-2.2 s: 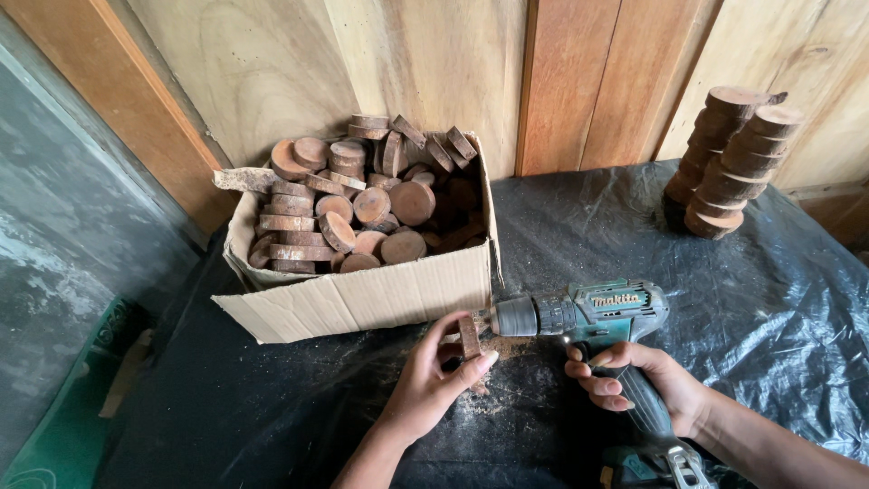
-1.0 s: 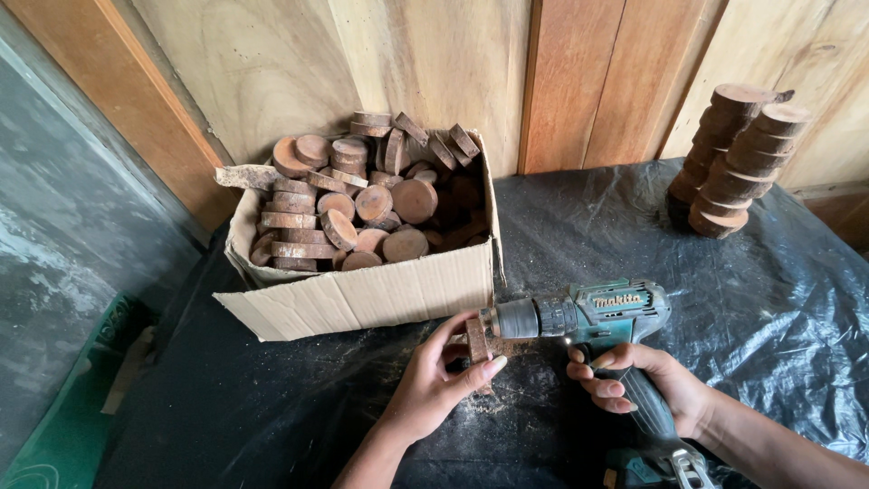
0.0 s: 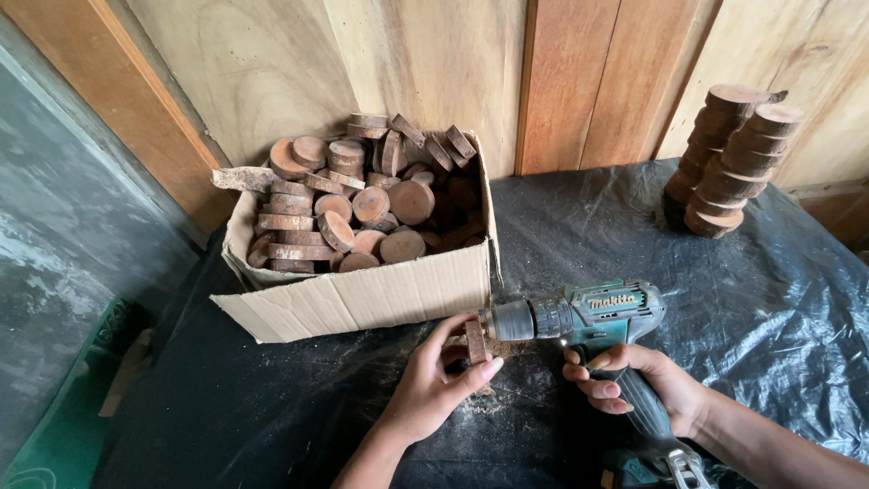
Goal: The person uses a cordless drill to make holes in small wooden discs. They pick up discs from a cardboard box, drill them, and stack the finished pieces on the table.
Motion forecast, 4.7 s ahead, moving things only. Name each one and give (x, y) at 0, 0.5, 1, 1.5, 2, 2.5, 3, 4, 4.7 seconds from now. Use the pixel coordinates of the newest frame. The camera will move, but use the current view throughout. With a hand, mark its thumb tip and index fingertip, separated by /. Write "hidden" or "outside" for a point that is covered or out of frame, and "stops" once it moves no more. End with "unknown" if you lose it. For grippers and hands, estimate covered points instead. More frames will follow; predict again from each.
teal Makita cordless drill: (612, 338) (612, 339) (616, 338) (615, 330) (598, 330) (586, 327) (585, 325) stops
round wooden disc with bark edge: (477, 352) (474, 351) (469, 349) (448, 344) (450, 363) (459, 370) (476, 354) (598, 316) (742, 243)
left hand: (496, 368)/(485, 320) (491, 365)/(481, 325) (484, 363)/(475, 323) (438, 351)/(454, 304) (447, 328)/(468, 319) (484, 362)/(461, 314) (496, 345)/(471, 311) (548, 276)/(597, 250) (460, 294)/(464, 297)
right hand: (599, 367)/(577, 363) (600, 367)/(579, 363) (601, 365)/(578, 360) (600, 355)/(572, 354) (583, 351)/(563, 364) (568, 334)/(556, 368) (573, 343)/(567, 343) (572, 373)/(585, 260) (712, 263)/(749, 224)

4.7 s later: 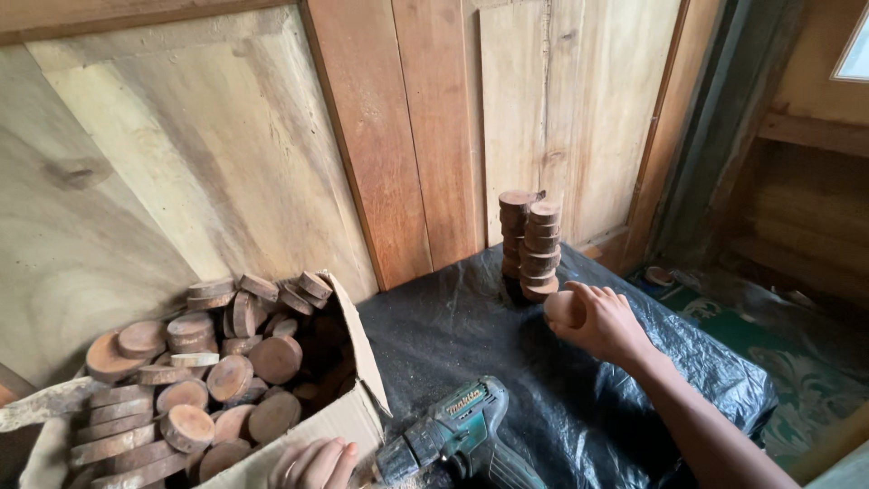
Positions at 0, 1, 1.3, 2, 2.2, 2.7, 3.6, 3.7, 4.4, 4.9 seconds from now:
teal Makita cordless drill: (475, 435) (475, 435) (475, 435) (475, 435) (475, 435) (475, 435) (480, 435) (477, 435) (496, 429) (503, 407)
round wooden disc with bark edge: (276, 359) (276, 359) (276, 359) (295, 354) (301, 363) (284, 376) outside (330, 488) outside outside
left hand: (349, 443)/(354, 444) (293, 433)/(295, 414) (237, 406)/(215, 392) (284, 346)/(296, 341) (300, 336)/(301, 341) (292, 403)/(273, 345) (349, 466)/(366, 475) (353, 471)/(338, 469) outside (319, 488)/outside

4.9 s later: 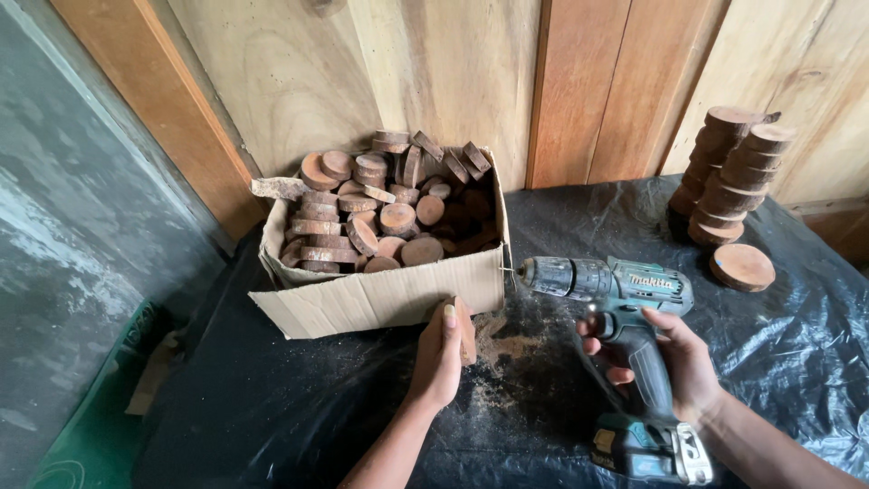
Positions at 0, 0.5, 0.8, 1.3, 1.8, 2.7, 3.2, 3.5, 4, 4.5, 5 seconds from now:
teal Makita cordless drill: (635, 318) (612, 320) (607, 325) (621, 324) (613, 325) (619, 329) stops
round wooden disc with bark edge: (464, 333) (469, 335) (473, 331) (487, 332) (497, 324) (484, 321) stops
left hand: (451, 313)/(463, 333) (471, 317)/(473, 335) (473, 297)/(471, 333) (488, 307)/(495, 325) (531, 354)/(501, 317) (494, 340)/(496, 321) (484, 314)/(497, 319) (487, 314)/(497, 321) (493, 316)/(506, 311) (494, 322)/(503, 321) (494, 322)/(501, 326)
right hand: (644, 310)/(589, 313) (611, 340)/(564, 329) (604, 345)/(566, 340) (615, 332)/(581, 339) (597, 335)/(573, 350) (603, 344)/(578, 354) (602, 344)/(579, 355) (604, 343)/(578, 355) (609, 349)/(580, 353) (602, 340)/(582, 350) (602, 343)/(582, 348)

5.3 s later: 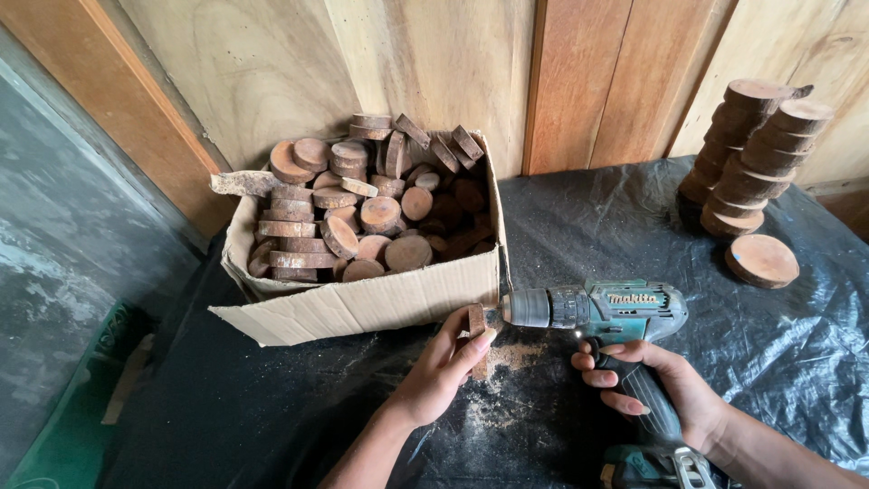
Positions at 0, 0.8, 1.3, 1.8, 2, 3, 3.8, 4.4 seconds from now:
left hand: (487, 336)/(505, 319) (489, 337)/(505, 324) (490, 337)/(504, 327) (491, 339)/(507, 329) (491, 339)/(507, 328) (489, 339)/(505, 325) (490, 340)/(504, 328) (493, 339)/(499, 341)

